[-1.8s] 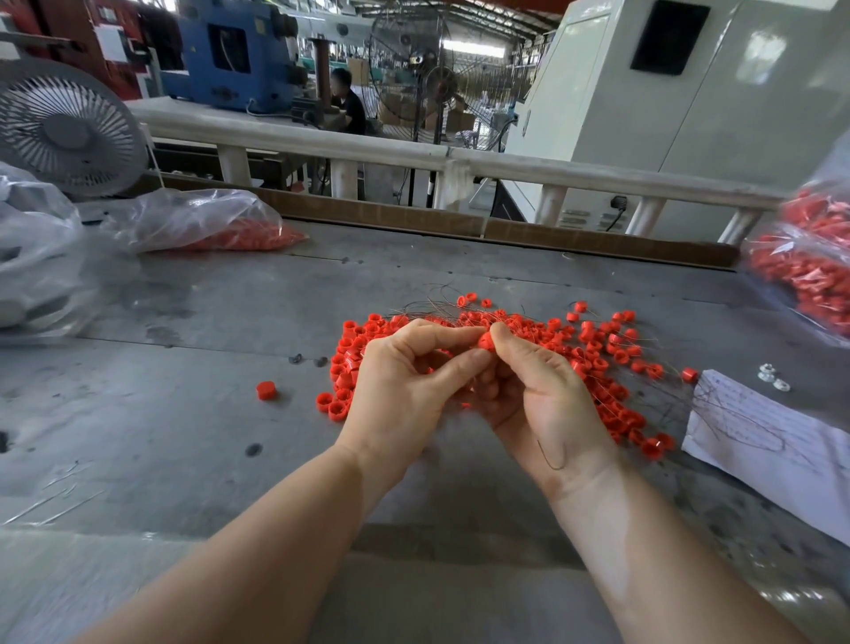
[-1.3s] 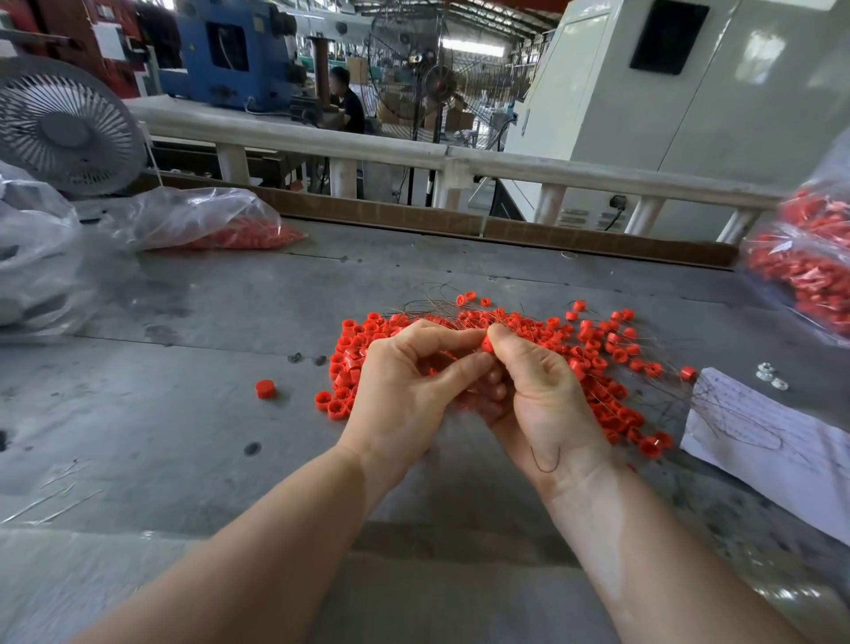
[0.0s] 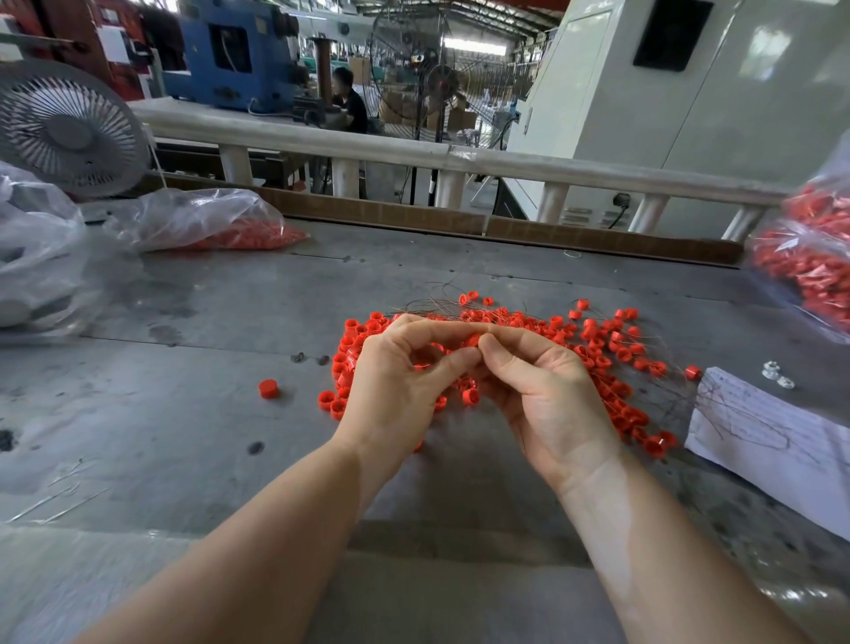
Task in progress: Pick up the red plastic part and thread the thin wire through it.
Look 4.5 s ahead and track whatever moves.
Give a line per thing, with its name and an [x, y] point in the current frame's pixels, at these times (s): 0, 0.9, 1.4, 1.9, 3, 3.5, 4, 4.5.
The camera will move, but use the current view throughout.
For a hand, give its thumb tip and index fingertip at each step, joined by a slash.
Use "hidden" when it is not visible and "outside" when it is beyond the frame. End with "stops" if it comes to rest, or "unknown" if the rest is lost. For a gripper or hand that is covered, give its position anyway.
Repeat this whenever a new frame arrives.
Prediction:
thin metal wire: [486, 385] [483, 391] [482, 404] [474, 365] [482, 373] [480, 394] [482, 414] [433, 375]
left hand: [481, 351]/[489, 326] [481, 345]/[480, 325] [482, 350]/[483, 332] [464, 337]/[474, 326] [488, 351]/[484, 334] [488, 346]/[497, 328] [492, 356]/[496, 361] [458, 333]/[488, 327]
right hand: [480, 345]/[458, 328] [482, 339]/[470, 330] [479, 338]/[469, 329] [452, 353]/[482, 358] [481, 344]/[472, 339] [482, 325]/[448, 336] [470, 331]/[453, 363] [487, 326]/[458, 331]

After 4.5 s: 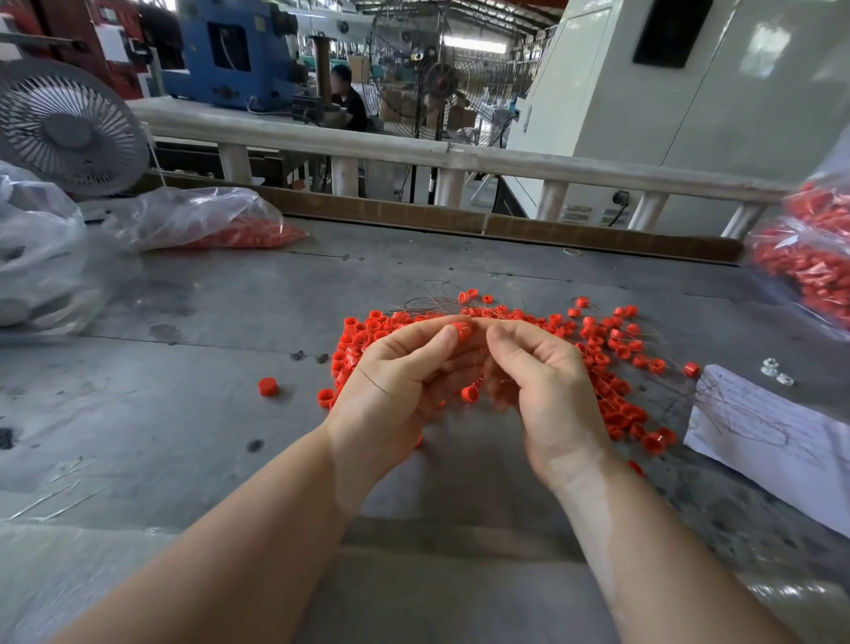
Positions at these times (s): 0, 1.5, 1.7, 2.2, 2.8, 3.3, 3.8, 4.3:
small red plastic cap: [461, 331] [478, 345] [479, 345] [478, 332] [469, 330] [490, 341] [489, 342] hidden
thin metal wire: [432, 372] [535, 400] [509, 388] [495, 354] [488, 336] [565, 405] [591, 399] [543, 411]
left hand: [457, 330]/[487, 325] [495, 353]/[498, 329] [494, 359]/[500, 336] [471, 337]/[486, 335] [460, 328]/[486, 339] [502, 355]/[513, 327] [495, 355]/[502, 332] [500, 365]/[505, 342]
right hand: [485, 323]/[457, 328] [476, 327]/[467, 359] [478, 330]/[463, 358] [509, 308]/[461, 354] [508, 314]/[452, 350] [495, 316]/[461, 346] [496, 317]/[460, 352] [485, 333]/[454, 356]

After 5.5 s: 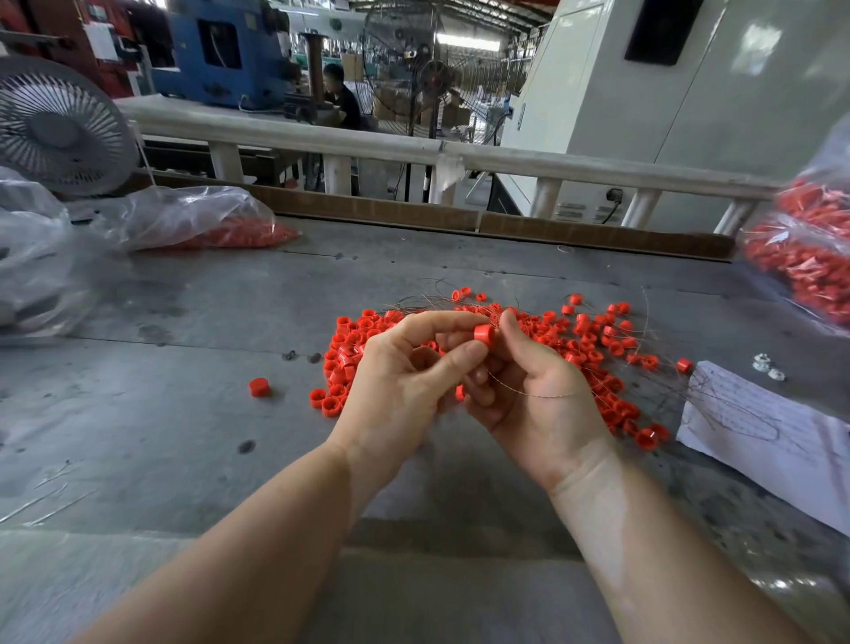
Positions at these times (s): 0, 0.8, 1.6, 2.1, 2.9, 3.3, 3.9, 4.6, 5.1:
small red plastic cap: [483, 335] [450, 333] [448, 329] [447, 327] [454, 328] [460, 331] [462, 332] hidden hidden
thin metal wire: [558, 397] [476, 342] [479, 414] [468, 360] [470, 365] [536, 417] [482, 370] [462, 375] [461, 375]
left hand: [491, 349]/[499, 327] [467, 338]/[476, 325] [494, 366]/[500, 372] [454, 337]/[465, 320] [462, 342]/[471, 324] [482, 345]/[464, 341] [488, 344]/[458, 348] [473, 342]/[477, 340] [478, 344]/[481, 349]
right hand: [503, 312]/[439, 334] [485, 313]/[464, 337] [461, 321]/[457, 383] [440, 352]/[442, 331] [464, 337]/[455, 325] [464, 342]/[460, 356] [464, 342]/[466, 360] [458, 331]/[428, 346] [458, 338]/[435, 346]

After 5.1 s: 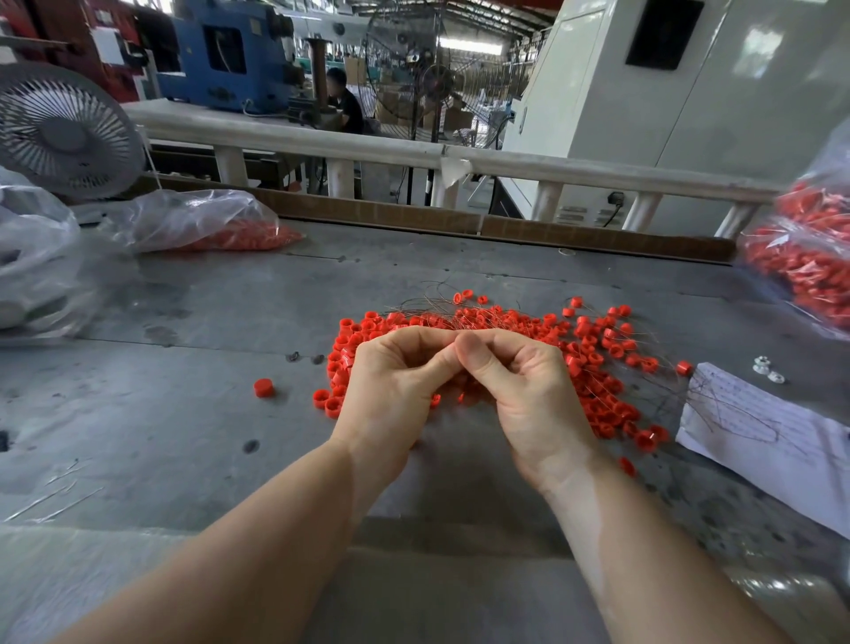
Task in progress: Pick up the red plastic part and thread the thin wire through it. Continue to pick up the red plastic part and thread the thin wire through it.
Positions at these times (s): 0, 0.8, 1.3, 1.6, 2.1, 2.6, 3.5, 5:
small red plastic cap: hidden [447, 363] [446, 364] [486, 369] hidden hidden hidden hidden
thin metal wire: [462, 376] [460, 338] [476, 334] [519, 337] hidden hidden hidden hidden
left hand: [478, 346]/[482, 350] [409, 306]/[422, 317] [406, 310]/[414, 308] [427, 329]/[436, 314] [441, 340]/[455, 327] [431, 344]/[442, 338] [445, 367]/[455, 351] [438, 377]/[445, 365]
right hand: [459, 339]/[436, 348] [499, 325]/[489, 346] [548, 305]/[533, 329] [581, 301]/[569, 305] [656, 317]/[658, 292] [668, 361]/[668, 327] [565, 350]/[538, 326] [526, 365]/[518, 354]

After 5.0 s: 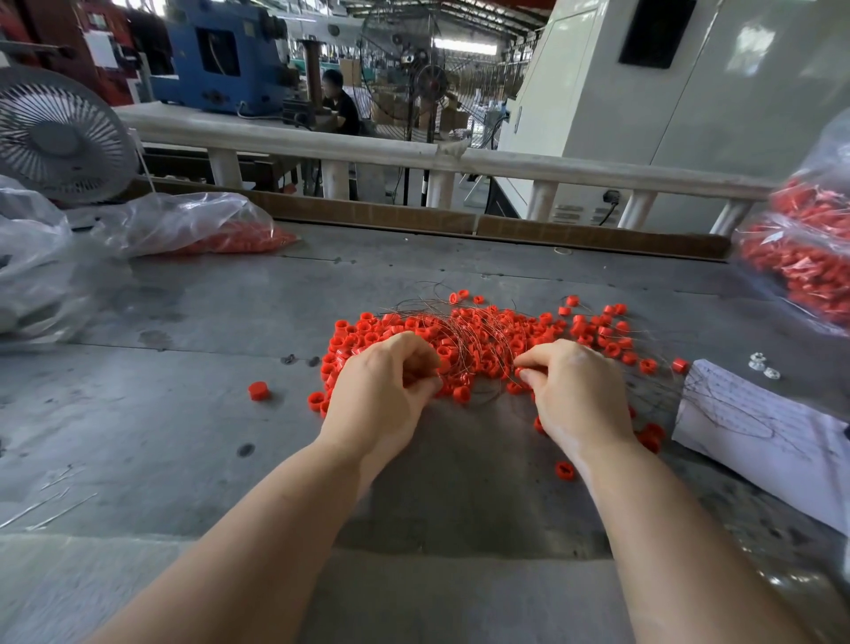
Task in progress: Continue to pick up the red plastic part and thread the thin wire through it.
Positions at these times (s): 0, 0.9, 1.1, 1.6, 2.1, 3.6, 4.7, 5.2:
small red plastic cap: [436, 374] [447, 359] [450, 357] hidden hidden [435, 353] [428, 349] [428, 348]
thin metal wire: hidden [480, 353] [472, 351] [467, 353] [480, 328] hidden [490, 337] [500, 335]
left hand: [434, 378]/[441, 366] [445, 363]/[458, 348] [447, 361]/[459, 346] [461, 378]/[463, 337] [462, 378]/[480, 357] [428, 346]/[433, 331] [424, 352]/[429, 336] [424, 352]/[429, 337]
right hand: [522, 364]/[514, 353] [489, 360]/[497, 377] [485, 350]/[487, 371] [468, 362]/[471, 375] [498, 319]/[489, 331] [428, 409]/[459, 406] [502, 353]/[502, 336] [516, 334]/[515, 293]

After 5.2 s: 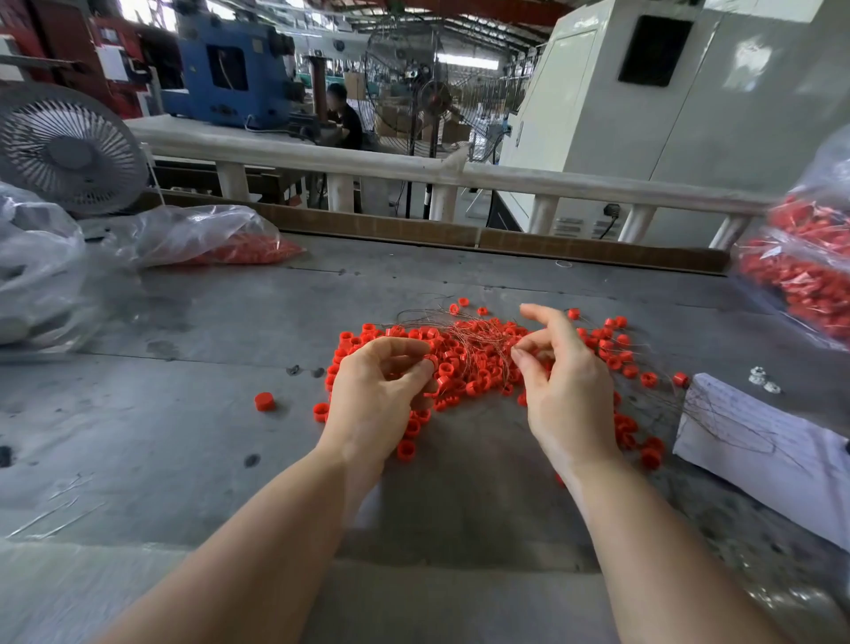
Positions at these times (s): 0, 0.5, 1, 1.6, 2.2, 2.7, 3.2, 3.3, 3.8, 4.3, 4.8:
thin metal wire: [502, 348] [497, 351] [525, 311] [483, 355] [492, 350] [507, 299] [487, 331] [488, 332] [490, 337] [491, 346] [481, 344]
left hand: [428, 364]/[432, 349] [432, 368]/[443, 353] [432, 368]/[444, 352] [432, 367]/[445, 351] [429, 364]/[440, 348] [427, 360]/[444, 347] [438, 349]/[451, 337] [437, 349]/[450, 335] [442, 354]/[454, 342] [452, 370]/[466, 359] [450, 370]/[463, 357]
right hand: [518, 347]/[517, 306] [508, 356]/[505, 304] [530, 339]/[537, 278] [507, 359]/[483, 350] [502, 356]/[501, 300] [553, 320]/[560, 277] [536, 333]/[523, 331] [536, 333]/[522, 332] [540, 339]/[525, 334] [528, 345]/[511, 340] [511, 352]/[496, 333]

